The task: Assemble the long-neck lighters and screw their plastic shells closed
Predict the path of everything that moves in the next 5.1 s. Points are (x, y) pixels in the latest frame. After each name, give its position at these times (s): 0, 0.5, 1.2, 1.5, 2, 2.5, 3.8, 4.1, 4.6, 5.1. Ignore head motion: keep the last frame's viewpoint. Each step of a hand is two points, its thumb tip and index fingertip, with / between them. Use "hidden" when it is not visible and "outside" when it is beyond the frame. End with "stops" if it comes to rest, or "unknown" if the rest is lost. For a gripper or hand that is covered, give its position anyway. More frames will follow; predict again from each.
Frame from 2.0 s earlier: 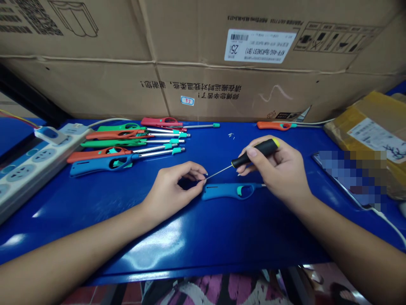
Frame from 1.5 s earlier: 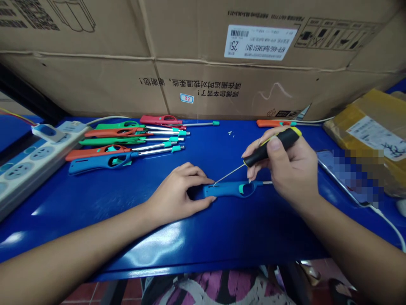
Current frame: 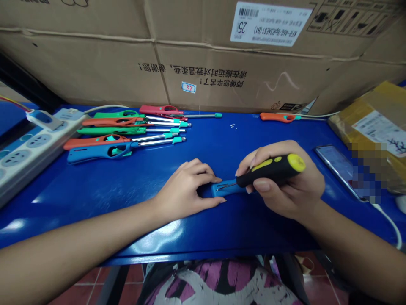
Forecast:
black and yellow screwdriver: (259, 174) (258, 173) (258, 171) (259, 171) (259, 171) (258, 171) (256, 170) (254, 168) (252, 169) (251, 167)
right hand: (248, 180)/(255, 168) (246, 180)/(255, 168) (248, 180)/(255, 166) (248, 179)/(255, 164) (248, 177)/(255, 166) (248, 179)/(255, 167) (242, 180)/(253, 165) (238, 180)/(253, 166) (253, 178)/(255, 132) (251, 180)/(254, 131)

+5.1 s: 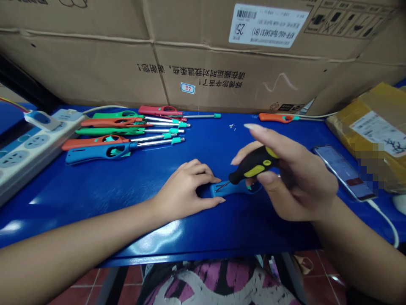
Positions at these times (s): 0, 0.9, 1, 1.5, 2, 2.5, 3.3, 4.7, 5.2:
black and yellow screwdriver: (248, 167) (250, 178) (248, 178) (247, 173) (247, 169) (247, 170) (249, 171) (253, 181) (263, 252)
blue long-neck lighter: (240, 187) (240, 190) (240, 190) (231, 188) (241, 186) (241, 187) (231, 188) (229, 188) (217, 193)
left hand: (224, 201)/(220, 185) (224, 200)/(221, 185) (224, 200)/(221, 185) (224, 200)/(221, 186) (224, 201)/(221, 185) (224, 201)/(220, 186) (224, 200)/(221, 186) (224, 200)/(221, 184) (223, 202)/(217, 194)
right hand: (248, 179)/(250, 130) (251, 191)/(245, 160) (256, 188)/(244, 159) (241, 190)/(241, 152) (260, 176)/(245, 140) (251, 181)/(241, 154) (240, 187)/(247, 153) (236, 178)/(230, 157) (241, 200)/(228, 219)

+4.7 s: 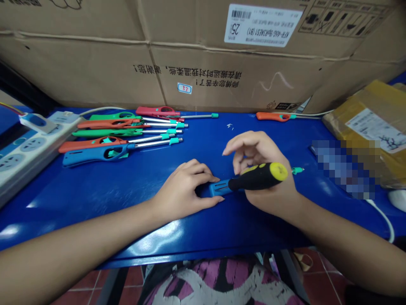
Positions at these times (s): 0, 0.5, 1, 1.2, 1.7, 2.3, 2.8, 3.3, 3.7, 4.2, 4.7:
black and yellow screwdriver: (250, 180) (261, 249) (244, 227) (244, 221) (235, 165) (269, 151) (250, 166) (251, 167) (248, 163) (233, 161) (241, 165)
blue long-neck lighter: (227, 187) (216, 193) (240, 183) stops
left hand: (222, 199)/(220, 183) (222, 201)/(216, 193) (220, 198)/(222, 183) stops
right hand: (234, 177)/(227, 156) (240, 199)/(226, 218) (238, 241)/(227, 231) (246, 233)/(246, 222) (240, 172)/(217, 160) (264, 141)/(270, 114) (240, 180)/(247, 145) (239, 182)/(245, 146) (234, 173)/(242, 138) (234, 171)/(208, 131) (248, 172)/(224, 135)

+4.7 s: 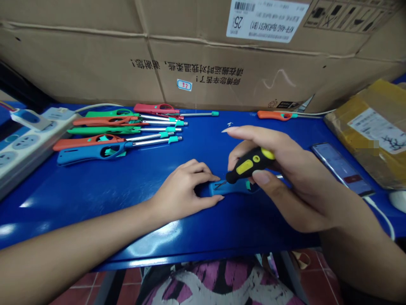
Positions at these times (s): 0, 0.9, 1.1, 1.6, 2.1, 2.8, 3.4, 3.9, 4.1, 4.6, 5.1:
black and yellow screwdriver: (244, 166) (235, 176) (238, 161) (234, 166) (238, 165) (239, 172) (236, 165) (241, 167) (239, 164) (233, 162) (232, 172)
blue long-neck lighter: (240, 186) (251, 178) (241, 185) (239, 189) (237, 189) (219, 187) (241, 186) (229, 190) (241, 186) (241, 186) (233, 188)
right hand: (250, 174)/(226, 134) (229, 184)/(216, 163) (245, 167)/(220, 138) (235, 176)/(220, 144) (237, 178)/(225, 147) (233, 182)/(223, 154) (237, 177)/(218, 139) (229, 178)/(224, 143) (239, 178)/(222, 134) (236, 174)/(216, 142) (233, 182)/(218, 155)

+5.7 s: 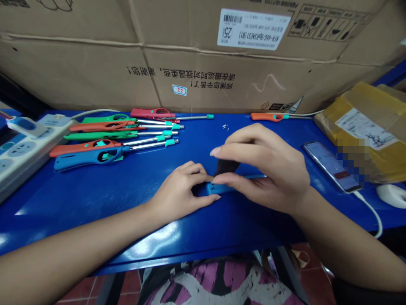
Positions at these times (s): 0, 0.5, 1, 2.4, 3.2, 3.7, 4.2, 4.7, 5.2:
black and yellow screwdriver: (226, 167) (227, 166) (226, 163) (226, 178) (224, 170) (230, 171) (254, 119) (227, 145) (226, 146)
blue long-neck lighter: (228, 189) (234, 186) (237, 185) (242, 181) (237, 187) (236, 187) (224, 191) (214, 174) (192, 155)
left hand: (219, 196)/(217, 183) (219, 197)/(218, 182) (219, 197)/(218, 182) (219, 196)/(218, 182) (219, 196)/(217, 182) (219, 196)/(216, 183) (198, 201)/(201, 182) (200, 180)/(205, 172) unknown
right hand: (223, 178)/(211, 156) (231, 178)/(213, 149) (237, 174)/(209, 144) (226, 185)/(212, 165) (236, 176)/(213, 160) (241, 178)/(229, 157) (262, 123)/(269, 105) (241, 145)/(234, 137) (248, 162)/(246, 165)

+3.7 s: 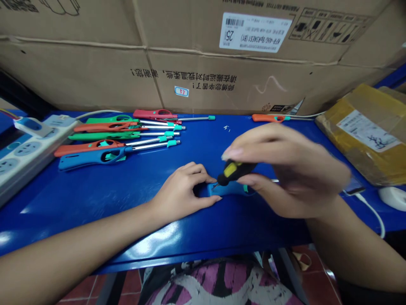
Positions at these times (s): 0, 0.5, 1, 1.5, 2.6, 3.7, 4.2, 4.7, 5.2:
black and yellow screwdriver: (232, 172) (255, 121) (228, 146) stops
blue long-neck lighter: (237, 188) (225, 192) (215, 176) (193, 156) (216, 171) (268, 129) (276, 128) stops
blue long-neck lighter: (106, 157) (106, 157) (106, 157) (106, 157) (106, 157) (114, 154) (120, 161) (206, 187) (214, 184)
left hand: (220, 197)/(218, 184) (200, 201)/(203, 183) (202, 180)/(207, 173) unknown
right hand: (242, 178)/(232, 158) (263, 124)/(270, 107) (242, 146)/(235, 138) (249, 163)/(247, 166) (218, 180)/(208, 163) (270, 131)/(265, 122) (255, 135)/(250, 133) (225, 199)/(219, 178) (230, 192)/(229, 183)

